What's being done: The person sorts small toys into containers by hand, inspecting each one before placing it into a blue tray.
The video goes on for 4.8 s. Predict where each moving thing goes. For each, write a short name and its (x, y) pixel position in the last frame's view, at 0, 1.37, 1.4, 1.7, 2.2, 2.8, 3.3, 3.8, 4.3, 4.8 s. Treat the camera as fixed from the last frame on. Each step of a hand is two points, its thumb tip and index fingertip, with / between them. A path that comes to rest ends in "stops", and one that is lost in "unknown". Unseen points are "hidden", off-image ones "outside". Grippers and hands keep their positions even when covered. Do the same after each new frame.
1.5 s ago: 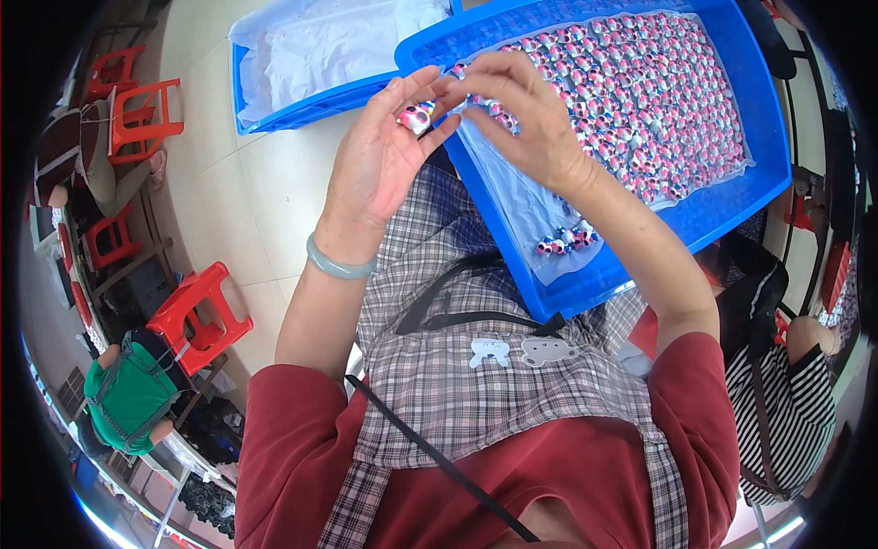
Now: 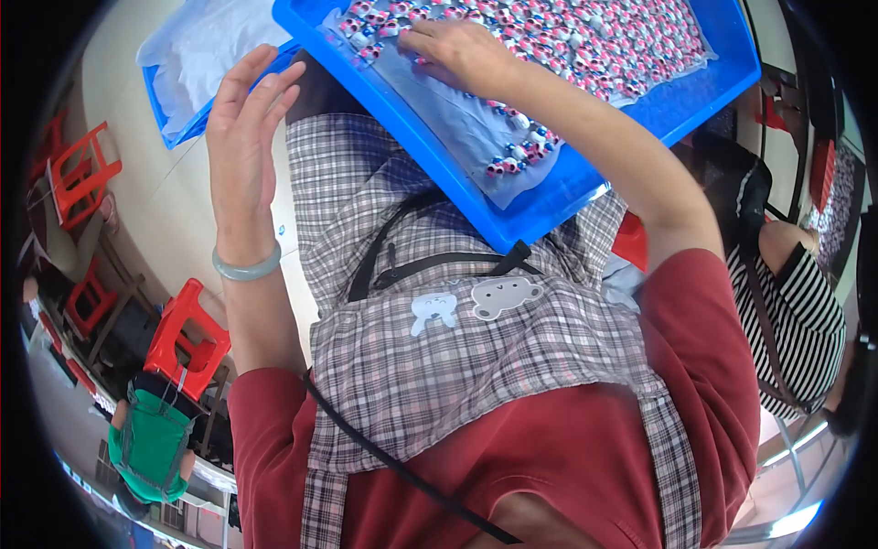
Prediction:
small pink, white and blue toy figure: (516, 152) (516, 152) (516, 152) (505, 150) (445, 111) (402, 75) stops
small pink, white and blue toy figure: (495, 169) (495, 169) (495, 169) (495, 169) (495, 169) (495, 169) (495, 169) (497, 175) (447, 103) (417, 92)
left hand: (274, 74)/(275, 50) (302, 104)/(302, 84) (303, 104)/(301, 84) (312, 109)/(311, 92) (318, 113)/(318, 98) stops
right hand: (419, 64)/(406, 48) (442, 89)/(429, 72) (458, 103)/(445, 85) (518, 153)/(507, 149) (444, 123)/(442, 115) (427, 80)/(408, 74) (414, 76)/(406, 65) (499, 166)/(491, 156) (445, 106)/(443, 93) (425, 79)/(413, 64)

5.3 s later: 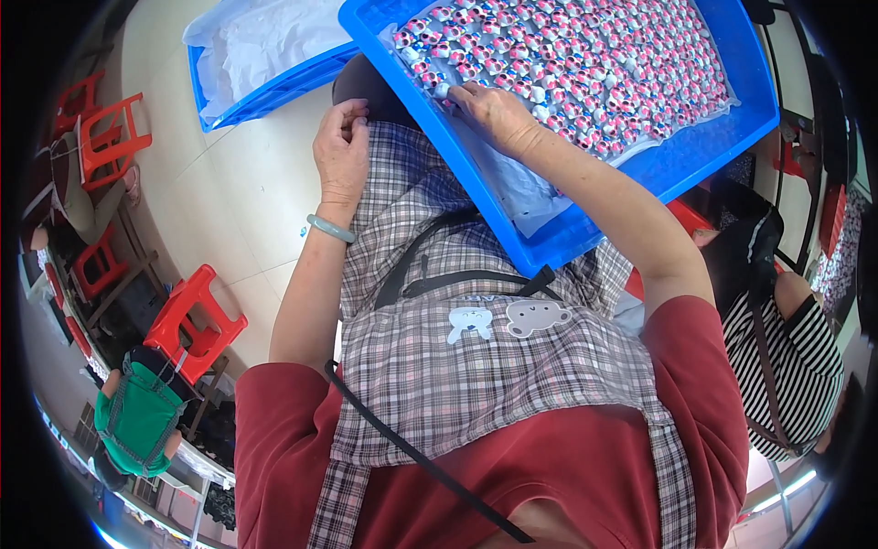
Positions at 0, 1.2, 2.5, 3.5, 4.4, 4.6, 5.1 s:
small pink, white and blue toy figure: (453, 106) (470, 124) stops
right hand: (461, 111)/(457, 96) (560, 180)/(552, 170) (555, 141)/(545, 130) (546, 177)/(539, 170) (569, 117)/(563, 110) (602, 151)/(596, 147) (571, 155)/(562, 140)

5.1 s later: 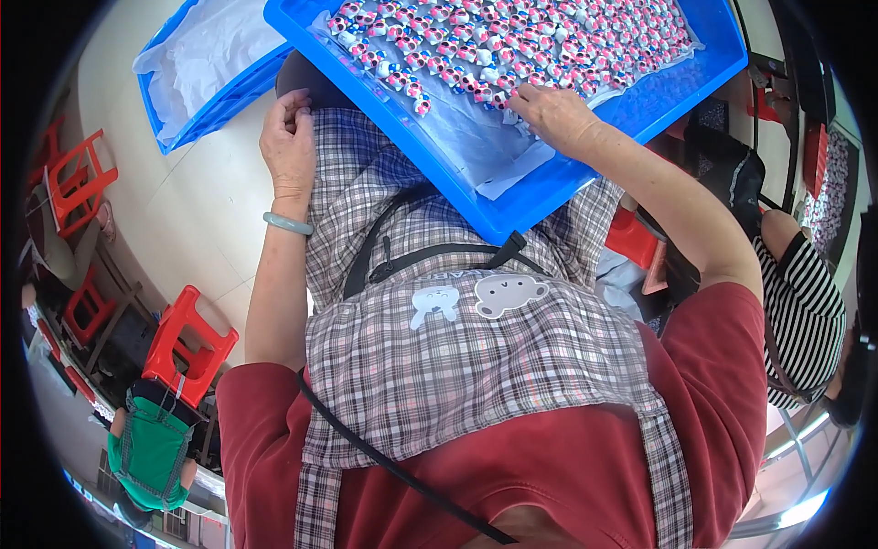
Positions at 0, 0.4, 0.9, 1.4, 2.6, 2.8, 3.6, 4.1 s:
right hand: (532, 118)/(520, 104) (520, 114)/(512, 105) (509, 104)/(497, 89) (494, 105)/(487, 93) (491, 104)/(492, 90) (497, 103)/(494, 86) (505, 124)/(481, 109) (512, 134)/(502, 123)

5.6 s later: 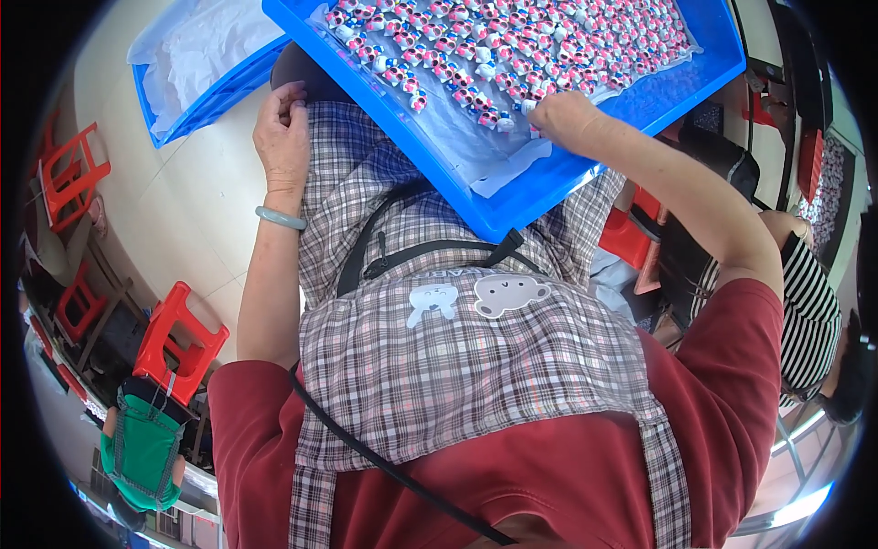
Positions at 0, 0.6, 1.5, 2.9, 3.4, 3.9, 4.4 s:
right hand: (546, 123)/(540, 118) (540, 131)/(537, 130) (514, 129)/(512, 115) (493, 63)/(478, 47) (519, 60)/(506, 51) (530, 89)/(508, 76) (555, 67)/(540, 53)

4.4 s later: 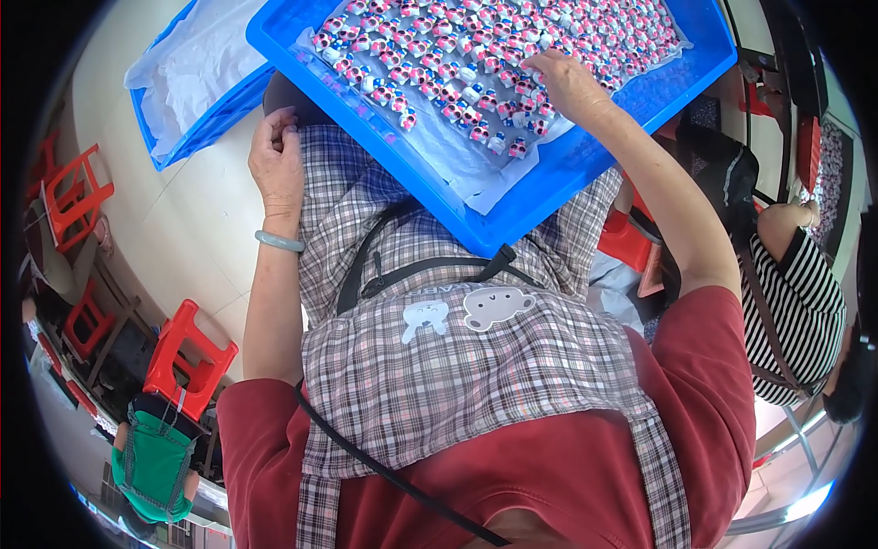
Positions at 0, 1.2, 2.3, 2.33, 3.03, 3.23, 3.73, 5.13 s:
left hand: (288, 126)/(290, 111) (308, 96)/(290, 71) (313, 91)/(299, 72) (313, 91)/(299, 72) (314, 97)/(298, 73) (316, 96)/(297, 71) (319, 101)/(295, 74) (299, 102)/(282, 88)
right hand: (544, 75)/(527, 62) (494, 75)/(476, 58) (336, 74)/(326, 49) (336, 75)/(326, 49) (366, 41)/(361, 12) (370, 37)/(367, 8) (396, 14)/outside outside

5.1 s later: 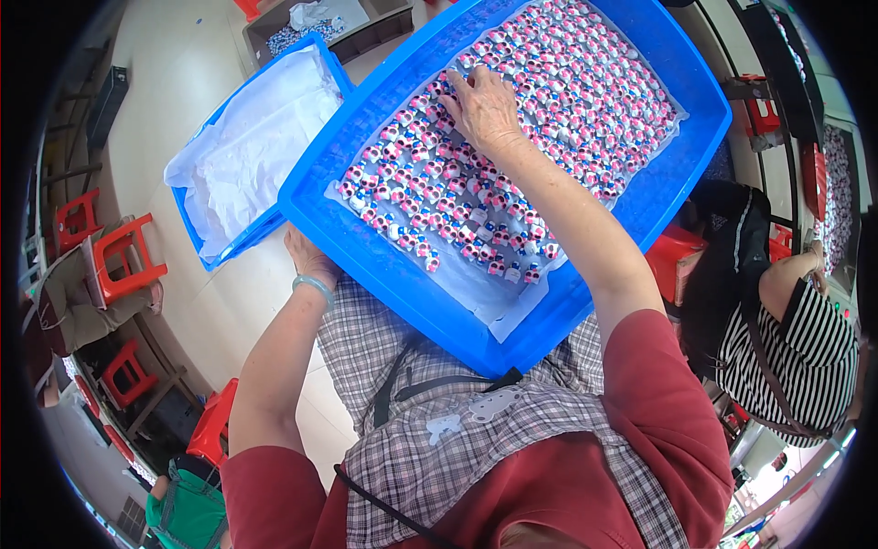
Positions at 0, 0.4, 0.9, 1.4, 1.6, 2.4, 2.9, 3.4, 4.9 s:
left hand: (337, 226)/(321, 212) (328, 226)/(318, 215) (322, 230)/(316, 221) (287, 228)/(298, 224) (287, 226)/(295, 221) (283, 230)/(293, 222) (290, 236)/(293, 224) (303, 241)/(300, 226) (330, 213)/(321, 207)
right hand: (443, 98)/(451, 72) (460, 82)/(473, 56) (474, 70)/(488, 48) (488, 57)/(505, 37) (504, 42)/(521, 25) (527, 21)/(543, 6) (539, 8)/outside (557, 2)/outside (374, 211)/(353, 192)

